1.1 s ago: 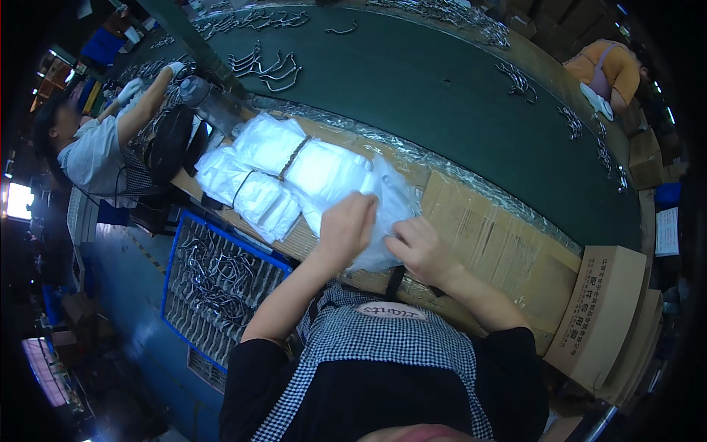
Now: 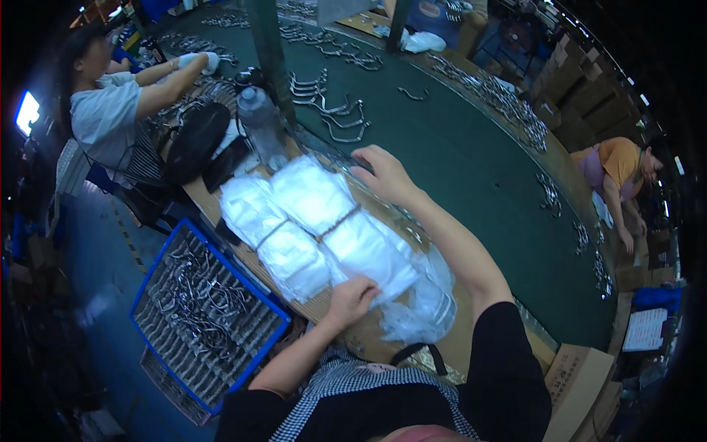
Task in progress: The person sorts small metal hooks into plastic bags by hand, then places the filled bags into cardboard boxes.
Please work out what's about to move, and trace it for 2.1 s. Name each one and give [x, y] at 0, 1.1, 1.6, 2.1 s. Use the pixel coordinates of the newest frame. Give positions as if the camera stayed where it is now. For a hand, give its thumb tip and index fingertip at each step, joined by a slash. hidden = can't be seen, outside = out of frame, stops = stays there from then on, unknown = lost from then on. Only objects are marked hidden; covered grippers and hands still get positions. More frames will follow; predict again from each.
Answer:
thin empty plastic bag: [365, 263] [387, 271] [391, 276] [449, 284]
bunch of curved metal hooks: [345, 122] [478, 238] [498, 255] [515, 277]
left hand: [376, 291]/[373, 288] [376, 286]/[373, 283] [395, 267]/[395, 267] [434, 333]/[435, 332]
right hand: [354, 173]/[354, 157] [462, 261]/[468, 251] [479, 244]/[481, 243] [426, 335]/[431, 330]

